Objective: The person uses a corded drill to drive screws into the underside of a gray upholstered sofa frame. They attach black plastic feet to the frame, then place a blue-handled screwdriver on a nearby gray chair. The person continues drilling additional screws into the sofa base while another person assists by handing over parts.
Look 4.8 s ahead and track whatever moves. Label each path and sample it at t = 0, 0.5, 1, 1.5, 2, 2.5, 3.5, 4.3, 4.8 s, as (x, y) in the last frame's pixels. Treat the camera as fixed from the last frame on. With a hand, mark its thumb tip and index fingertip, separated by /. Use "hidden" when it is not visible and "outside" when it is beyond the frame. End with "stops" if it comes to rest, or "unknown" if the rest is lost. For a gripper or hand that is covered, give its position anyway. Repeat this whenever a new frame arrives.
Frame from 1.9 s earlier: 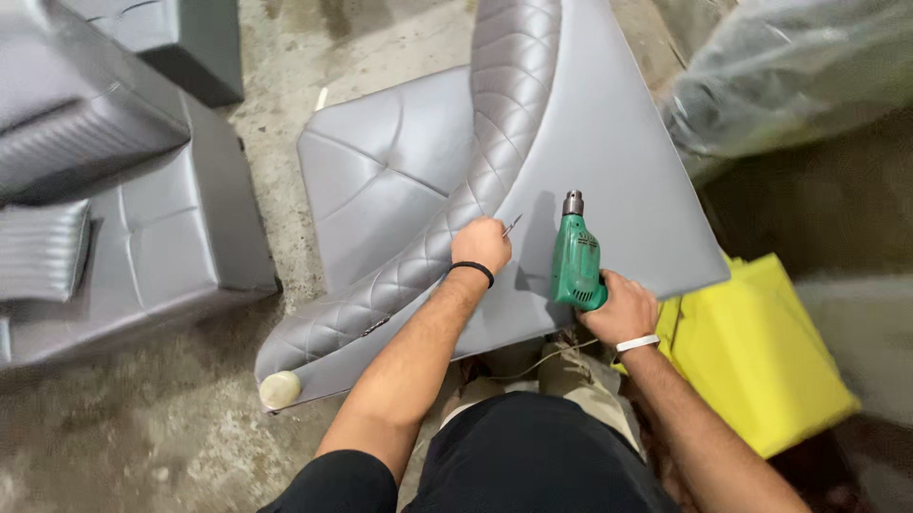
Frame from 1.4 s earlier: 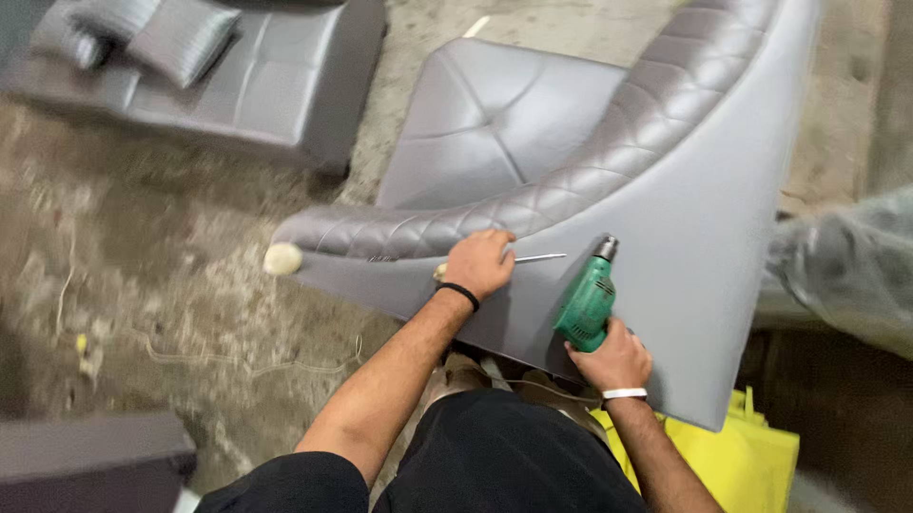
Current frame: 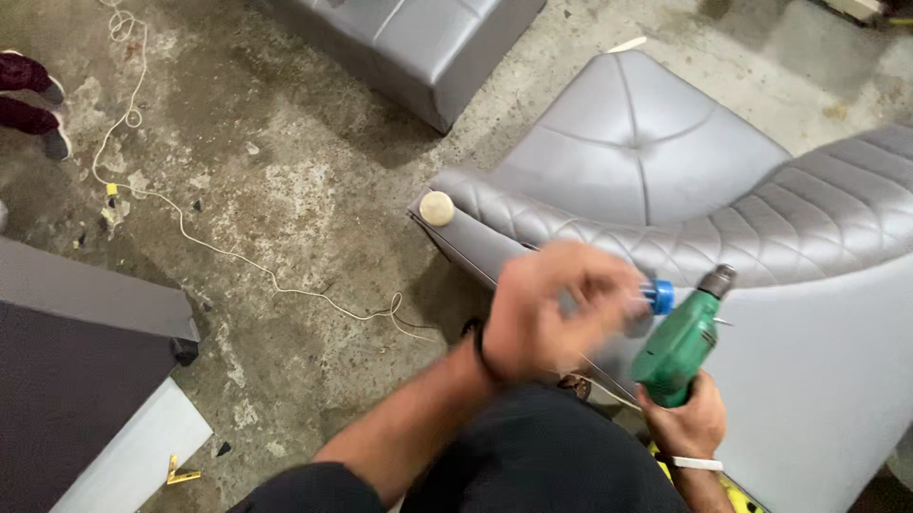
green corded drill: (679, 342) (571, 286) (571, 288) (560, 283) (562, 291) (561, 292) (588, 335) (512, 346) (423, 454)
metal drill bit: (534, 242) (534, 242) (534, 242) (534, 242) (534, 242) (534, 242) (537, 244) (410, 299) (291, 430)
right hand: (641, 384)/(683, 371) (559, 346)/(589, 307) (563, 348)/(593, 305) (554, 343)/(580, 298) (555, 349)/(580, 308) (557, 351)/(580, 308) (582, 390)/(606, 357) (540, 388)/(534, 344) (469, 473)/(434, 435)

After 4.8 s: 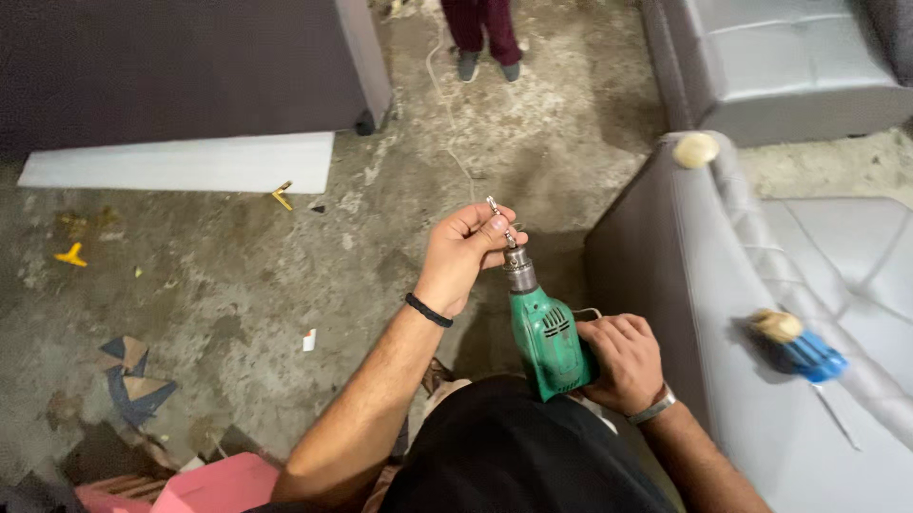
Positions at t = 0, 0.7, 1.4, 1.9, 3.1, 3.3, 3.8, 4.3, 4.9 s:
green corded drill: (546, 333) (347, 336) (243, 322) (244, 307) (66, 321) (72, 299) (26, 249) (69, 258) outside
metal drill bit: (501, 221) (258, 269) (141, 292) (140, 307) outside outside hidden hidden hidden
small yellow scrap: (137, 271) (137, 271) (137, 271) (137, 271) (137, 271) (137, 271) (137, 271) (78, 289) outside
left hand: (501, 220)/(511, 217) (246, 272)/(258, 274) (120, 290)/(131, 287) (122, 306)/(132, 301) outside outside (51, 310)/(55, 320) (53, 286)/(54, 292) outside
right hand: (564, 380)/(576, 327) (384, 352)/(356, 319) (279, 333)/(244, 301) (275, 287)/(245, 284) (99, 304)/(70, 299) (102, 304)/(78, 281) (22, 280)/(36, 260) (46, 284)/(73, 267) outside

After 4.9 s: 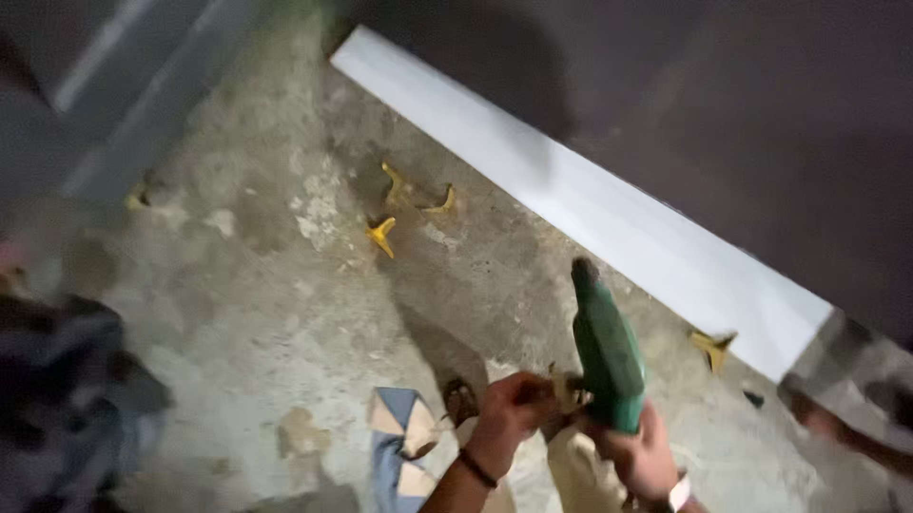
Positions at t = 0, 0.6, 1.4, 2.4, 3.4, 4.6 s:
green corded drill: (608, 349) (841, 475) outside outside outside outside
metal drill bit: hidden hidden (790, 330) outside hidden outside
small yellow scrap: (562, 386) hidden hidden (859, 433) hidden (874, 462)
left hand: (545, 383)/(550, 376) outside/(777, 499) (784, 354)/(799, 325) outside outside outside
right hand: (592, 427)/(585, 389) outside outside/(898, 489) outside outside outside

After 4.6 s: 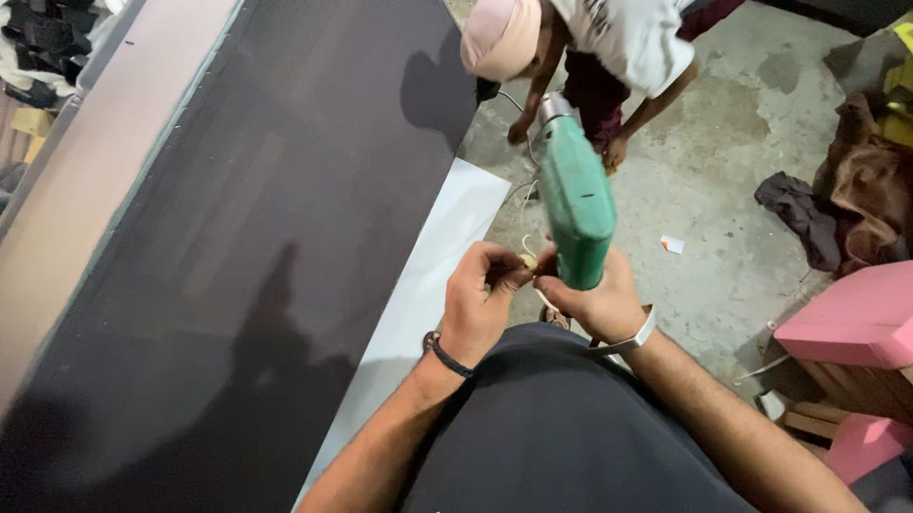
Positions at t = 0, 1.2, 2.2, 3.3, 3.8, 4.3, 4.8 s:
green corded drill: (573, 192) (606, 185) (592, 188) (544, 278) (538, 289) (532, 290) (528, 291)
metal drill bit: (516, 269) (530, 266) (527, 264) (457, 189) (465, 219) (456, 216) (448, 206)
small yellow scrap: (528, 262) (540, 266) hidden (468, 190) (472, 224) (462, 223) (456, 228)
left hand: (524, 269)/(514, 262) (518, 265)/(521, 253) (539, 268)/(534, 246) (465, 185)/(453, 184) (470, 219)/(461, 209) (455, 209)/(484, 160) (448, 200)/(471, 161)
right hand: (541, 286)/(548, 245) (553, 269)/(570, 222) (549, 267)/(560, 223) (574, 279)/(565, 257) (576, 275)/(563, 262) (576, 276)/(561, 263) (571, 279)/(556, 261)

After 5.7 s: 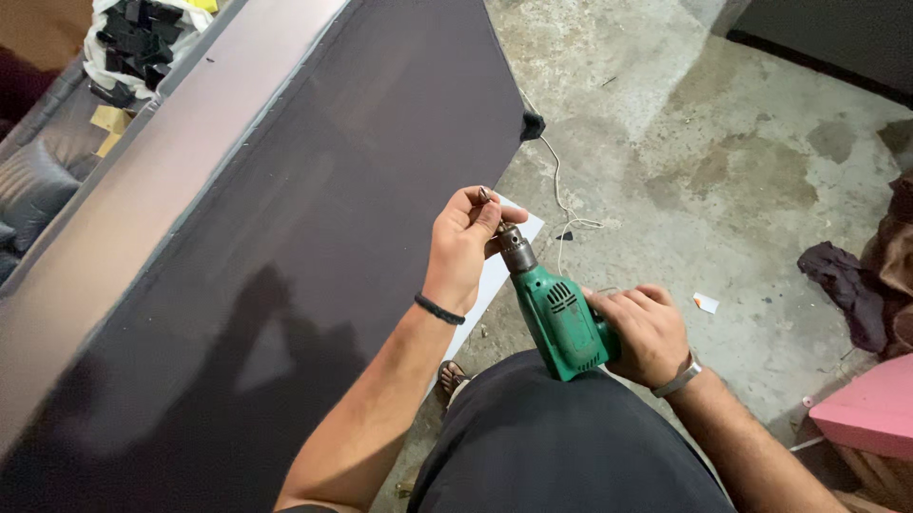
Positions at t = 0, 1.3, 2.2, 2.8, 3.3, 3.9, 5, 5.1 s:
metal drill bit: (494, 209) (492, 229) (492, 233) (494, 238) (492, 240) (490, 241) (491, 241) hidden
left hand: (491, 200)/(499, 200) (489, 222)/(492, 228) (479, 208)/(508, 218) (478, 213)/(512, 227) (474, 214)/(503, 232) (480, 213)/(505, 230) (474, 213)/(496, 233) (472, 214)/(493, 232)

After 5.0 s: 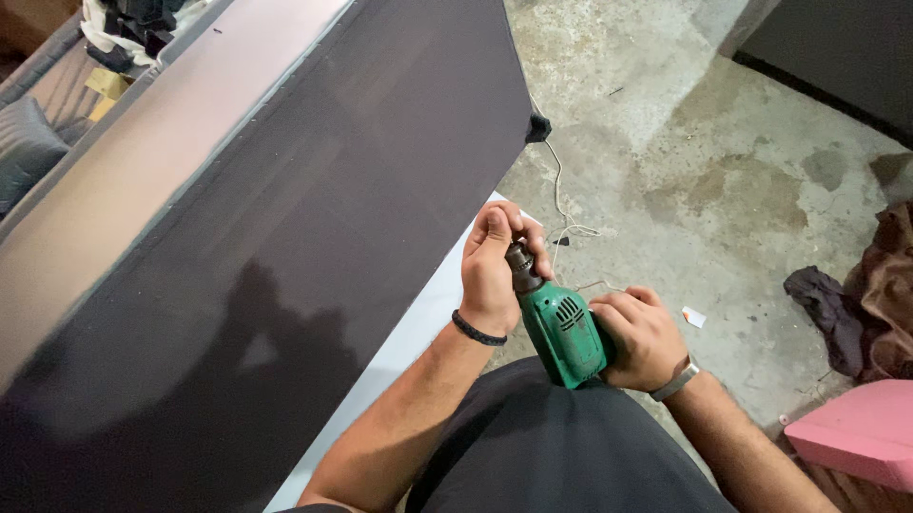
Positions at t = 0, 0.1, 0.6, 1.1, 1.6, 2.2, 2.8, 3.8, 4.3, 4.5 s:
green corded drill: (561, 326) (560, 326) (559, 327) (556, 326) (547, 315) (525, 326) (527, 321) (529, 321) (482, 298) (488, 298)
metal drill bit: (509, 238) hidden hidden hidden (480, 214) (451, 236) (454, 236) (434, 276) (403, 222) (420, 212)
left hand: (494, 209)/(515, 230) (492, 209)/(512, 229) (480, 218)/(509, 241) (481, 219)/(503, 242) (538, 246)/(535, 262) (502, 259)/(500, 273) (499, 257)/(506, 261) (478, 274)/(482, 291) (446, 234)/(442, 250) (457, 229)/(450, 244)
right hand: (596, 348)/(585, 309) (598, 348)/(586, 307) (602, 349)/(587, 307) (596, 346)/(582, 304) (590, 347)/(576, 302) (573, 352)/(561, 320) (576, 354)/(554, 304) (582, 322)/(555, 297) (528, 322)/(513, 294) (518, 335)/(519, 309)

